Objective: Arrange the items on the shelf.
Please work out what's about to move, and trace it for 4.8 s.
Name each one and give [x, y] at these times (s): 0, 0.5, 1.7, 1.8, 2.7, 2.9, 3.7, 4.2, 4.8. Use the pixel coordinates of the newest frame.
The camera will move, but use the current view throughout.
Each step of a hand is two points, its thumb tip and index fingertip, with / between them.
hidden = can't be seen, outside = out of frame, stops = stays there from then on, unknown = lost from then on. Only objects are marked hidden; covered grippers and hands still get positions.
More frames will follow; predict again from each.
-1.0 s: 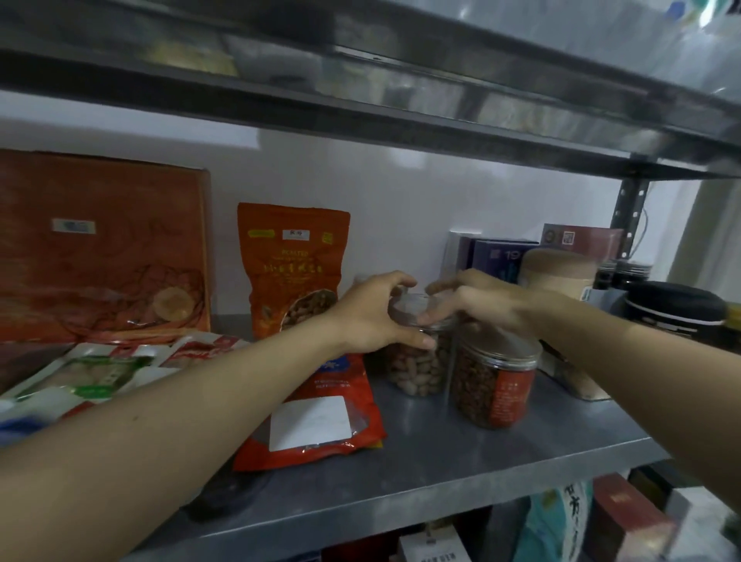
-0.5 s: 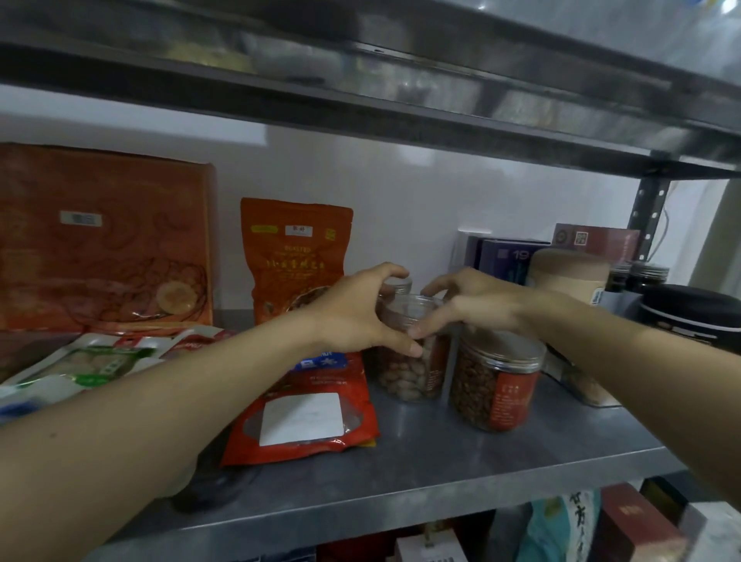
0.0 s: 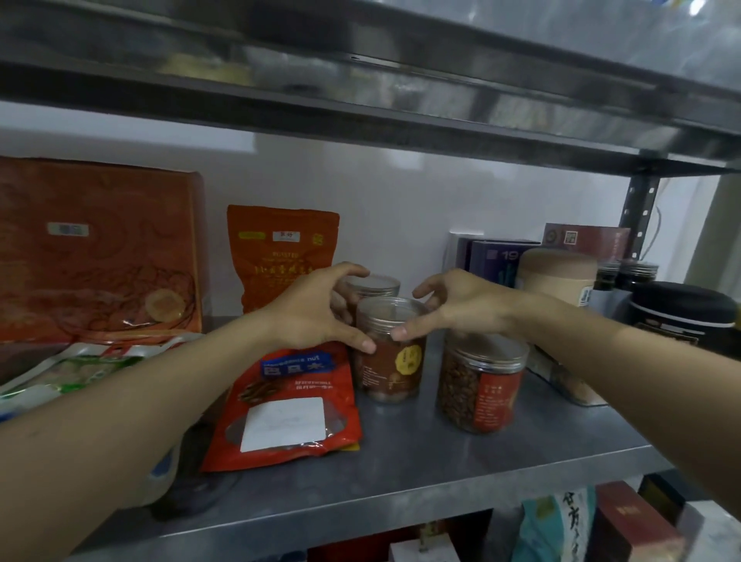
clear nut jar with brown and gold label: [389, 350] [396, 346] [396, 335] stops
clear nut jar with red label: [480, 382] [480, 382] [480, 382] [480, 382] [423, 398] [419, 396] [429, 388] stops
left hand: [375, 349]/[375, 272] [383, 342]/[384, 290] [489, 355]/[457, 273] [503, 380]/[477, 299] [416, 415]/[425, 329] [410, 415]/[425, 329] [236, 415]/[225, 390] [196, 444]/[206, 379] outside/[3, 479]
right hand: [390, 334]/[407, 294] [407, 338]/[412, 294] [487, 337]/[465, 271] [502, 360]/[479, 293] [430, 407]/[440, 346] [428, 407]/[441, 348] [278, 427]/[277, 343] [207, 461]/[241, 361] outside/[132, 418]

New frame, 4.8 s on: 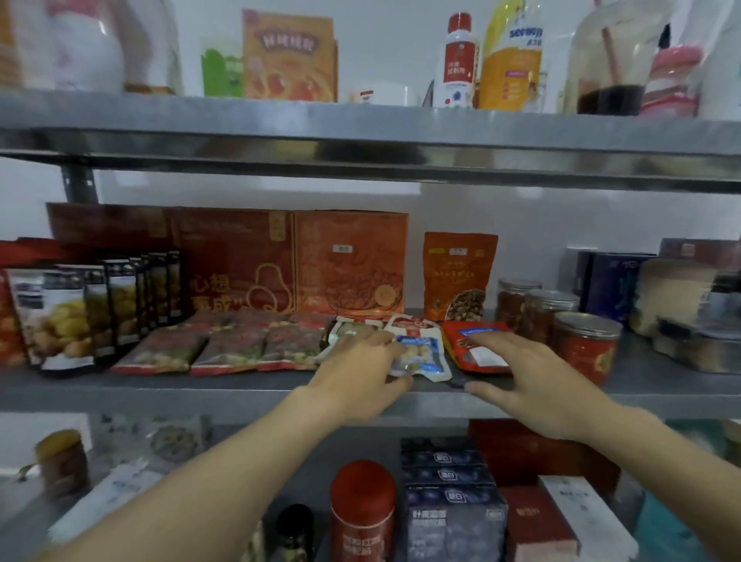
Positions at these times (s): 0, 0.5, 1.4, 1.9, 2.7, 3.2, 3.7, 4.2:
blue and white snack packet: [353, 357] [353, 357] [358, 359] [363, 355] [365, 369] stops
blue and white snack packet: [419, 355] [419, 355] [401, 354] [406, 355] [413, 353] stops
green and white snack packet: [345, 331] [345, 331] [345, 331] [345, 331] [363, 330] [350, 329] stops
left hand: [412, 373]/[401, 354] [315, 410]/[315, 365] [350, 365]/[355, 333] [366, 370]/[367, 351] [399, 340]/[380, 345] [398, 338]/[392, 335] [379, 325]/[382, 322] [379, 327]/[385, 321]
right hand: [462, 384]/[466, 327] [370, 407]/[388, 343] [376, 365]/[384, 316] [386, 371]/[393, 347] [394, 328]/[409, 327] [394, 331]/[396, 322] [394, 329]/[397, 332] [390, 326]/[395, 328]

